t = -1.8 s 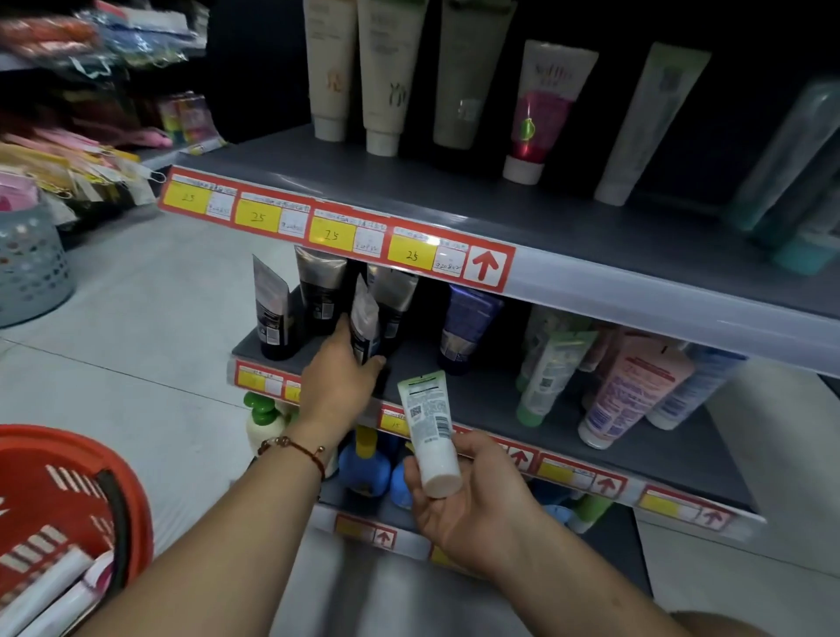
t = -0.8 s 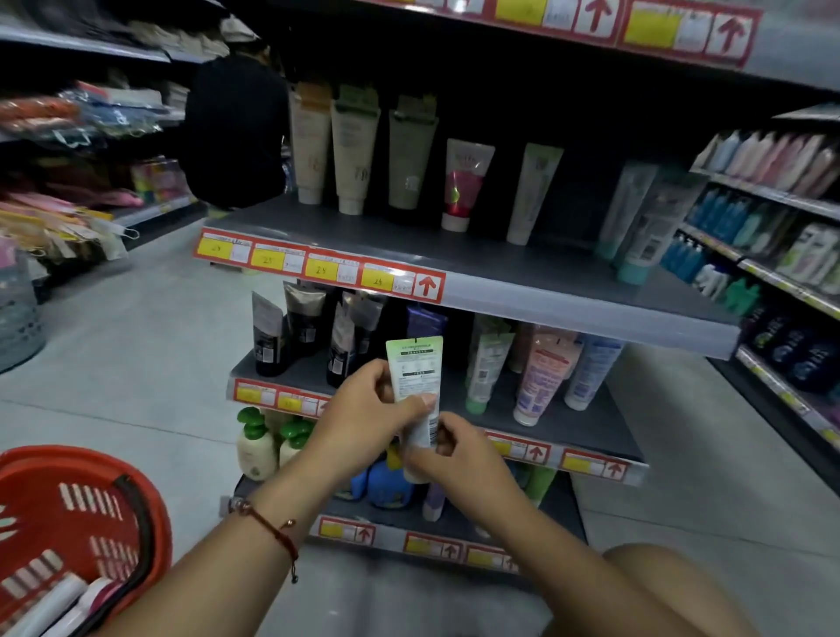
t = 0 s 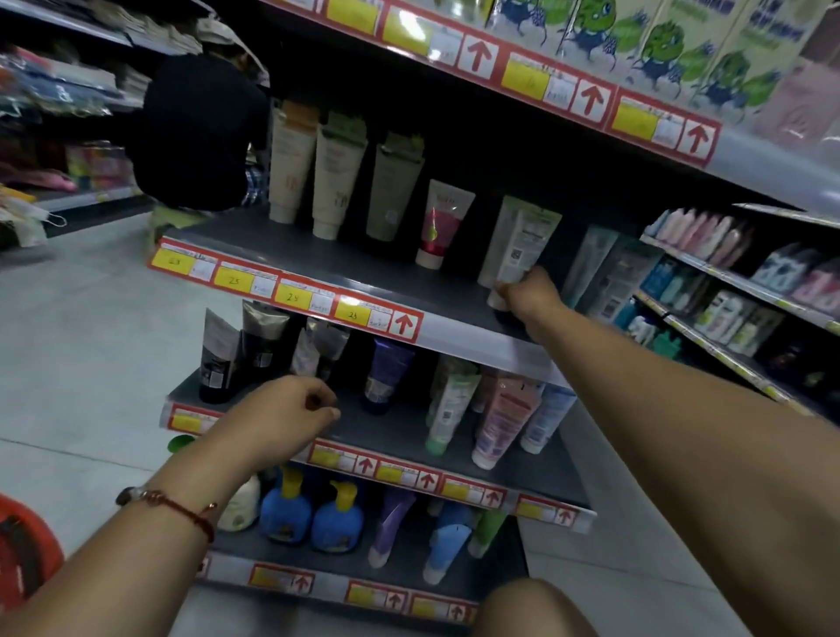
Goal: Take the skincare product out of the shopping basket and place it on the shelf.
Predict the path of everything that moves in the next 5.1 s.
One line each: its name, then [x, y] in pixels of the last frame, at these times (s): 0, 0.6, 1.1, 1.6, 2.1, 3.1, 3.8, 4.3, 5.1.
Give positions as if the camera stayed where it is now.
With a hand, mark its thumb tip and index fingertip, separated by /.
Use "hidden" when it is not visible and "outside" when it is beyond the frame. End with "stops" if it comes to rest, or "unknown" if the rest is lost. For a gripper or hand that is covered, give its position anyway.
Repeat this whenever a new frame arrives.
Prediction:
dark blue tube: hidden hidden hidden outside outside outside outside [217, 473] [359, 378]
white tube with teal cap: hidden hidden hidden outside outside outside outside [284, 472] [399, 485]
left hand: [339, 406]/[338, 396] [327, 401]/[326, 392] outside outside outside outside outside [254, 446]/[252, 472] [382, 407]/[360, 376]
right hand: [494, 284]/[508, 273] [490, 278]/[518, 273] [80, 578]/[85, 499] outside outside outside outside [288, 478]/[258, 471] [395, 486]/[377, 476]

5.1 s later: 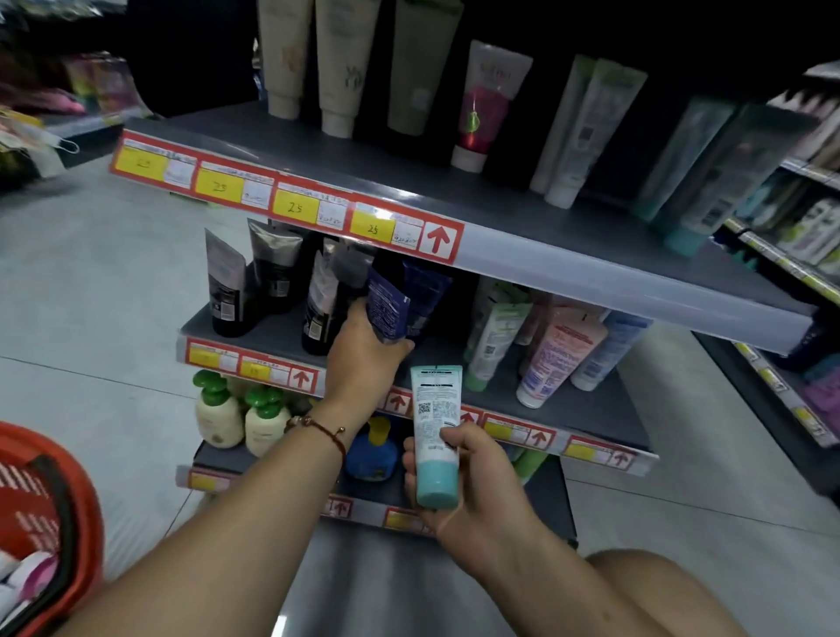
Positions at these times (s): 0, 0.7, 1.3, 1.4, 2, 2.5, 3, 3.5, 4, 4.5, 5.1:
white tube with teal cap: [436, 435] [452, 432] [462, 447] [469, 465] [480, 464] outside [775, 193] [786, 197] stops
left hand: [414, 341]/[387, 306] [410, 349]/[399, 352] [465, 430]/[446, 411] [473, 447]/[455, 424] [469, 450]/[462, 418] [452, 383]/[448, 366] [418, 361]/[417, 352] [241, 450]/[240, 422] outside outside outside
right hand: [431, 432]/[410, 419] [450, 429]/[423, 426] [448, 497]/[449, 455] [443, 512]/[450, 466] [456, 514]/[465, 465] [765, 220]/[825, 219] [738, 234]/[755, 220] [379, 397]/[384, 326] outside outside outside

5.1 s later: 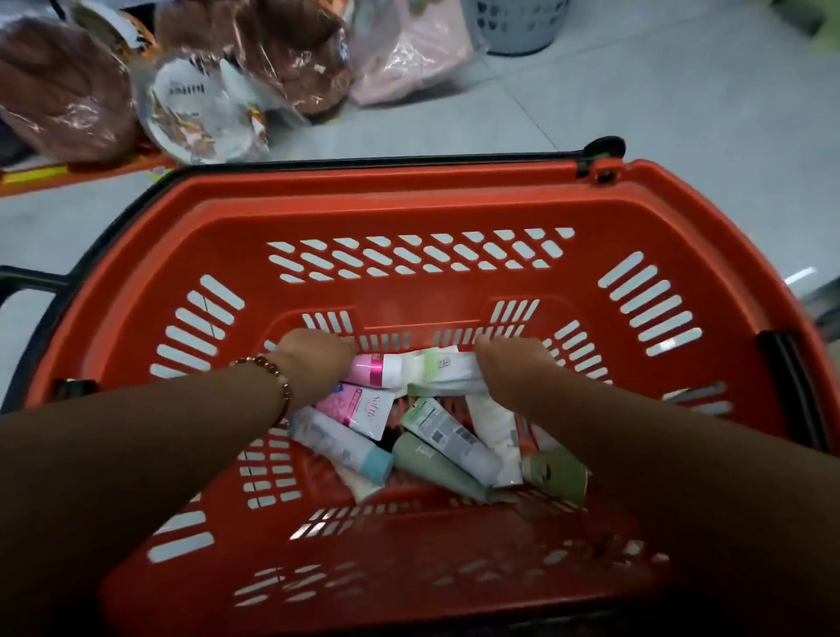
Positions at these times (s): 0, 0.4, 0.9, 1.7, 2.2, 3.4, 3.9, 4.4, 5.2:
pink and white tube: [367, 370] [394, 373] hidden hidden hidden hidden hidden hidden hidden
white tube with green end: [453, 365] [581, 376] hidden hidden hidden hidden hidden hidden hidden
left hand: [335, 375]/[346, 355] [375, 343]/[361, 368] unknown
right hand: [488, 373]/[488, 348] [564, 377]/[568, 398] unknown

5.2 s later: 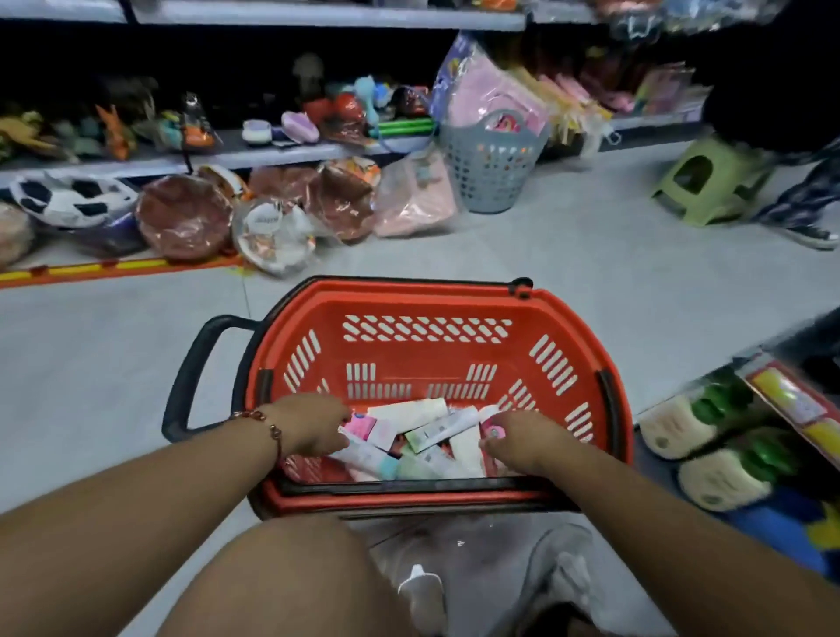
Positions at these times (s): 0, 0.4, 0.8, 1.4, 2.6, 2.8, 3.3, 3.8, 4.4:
pink and white tube: [493, 429] [493, 420] [490, 425] [504, 391] hidden hidden hidden hidden hidden
pink and white tube: [369, 429] [384, 427] [382, 430] [422, 384] outside outside outside outside outside
left hand: [347, 437]/[346, 421] [375, 419]/[366, 417] [362, 422]/[364, 407] [444, 378]/[425, 395] unknown
right hand: [482, 440]/[492, 437] [498, 433]/[501, 429] [494, 441]/[495, 439] [508, 390]/[515, 399] unknown

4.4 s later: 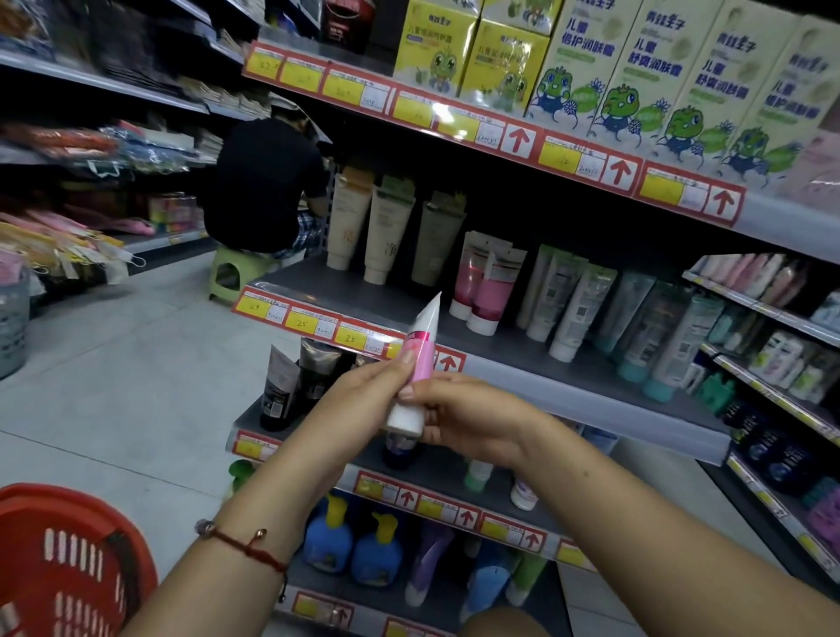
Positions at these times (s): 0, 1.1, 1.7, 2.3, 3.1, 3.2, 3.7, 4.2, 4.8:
pink and white tube: [416, 366] [482, 286] hidden hidden hidden hidden hidden [483, 291] [483, 291]
white tube with teal cap: outside outside outside outside outside outside outside [191, 450] [298, 422]
sage green tube with black cap: outside outside outside outside outside outside [24, 606] [292, 503] [377, 412]
left hand: [413, 349]/[434, 367] [274, 441]/[270, 429] outside outside outside outside outside [186, 431]/[222, 456] [298, 411]/[315, 413]
right hand: [394, 398]/[385, 392] [438, 313]/[488, 314] outside outside outside outside [30, 571]/[14, 611] [306, 476]/[270, 469] [420, 376]/[368, 390]

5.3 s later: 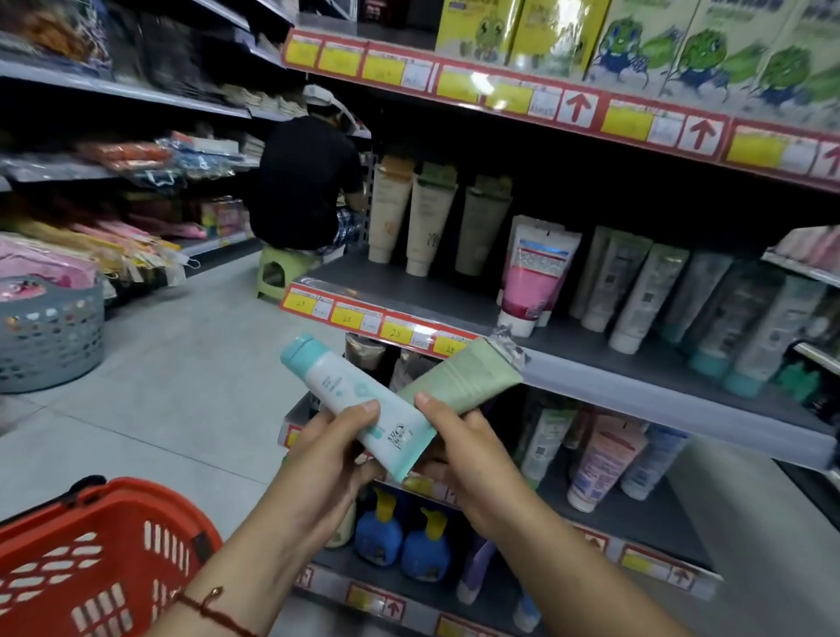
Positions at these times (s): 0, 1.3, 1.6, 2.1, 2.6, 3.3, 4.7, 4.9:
white tube with teal cap: [358, 406] [316, 376] [352, 400] [448, 478] [554, 514] [685, 449] [812, 392] hidden
sage green tube with black cap: [459, 381] [477, 227] [475, 235] stops
left hand: [377, 408]/[385, 394] [330, 376]/[341, 376] [371, 403]/[378, 407] [402, 454]/[416, 471] [515, 508]/[530, 576] [563, 457]/[569, 497] [320, 516]/[316, 509] [124, 608]/[124, 606]
right hand: [416, 400]/[410, 400] [436, 270]/[455, 268] [381, 434]/[384, 414] [494, 457]/[471, 468] [523, 517]/[518, 502] [602, 475]/[627, 452] [387, 545]/[395, 484] outside/[225, 566]

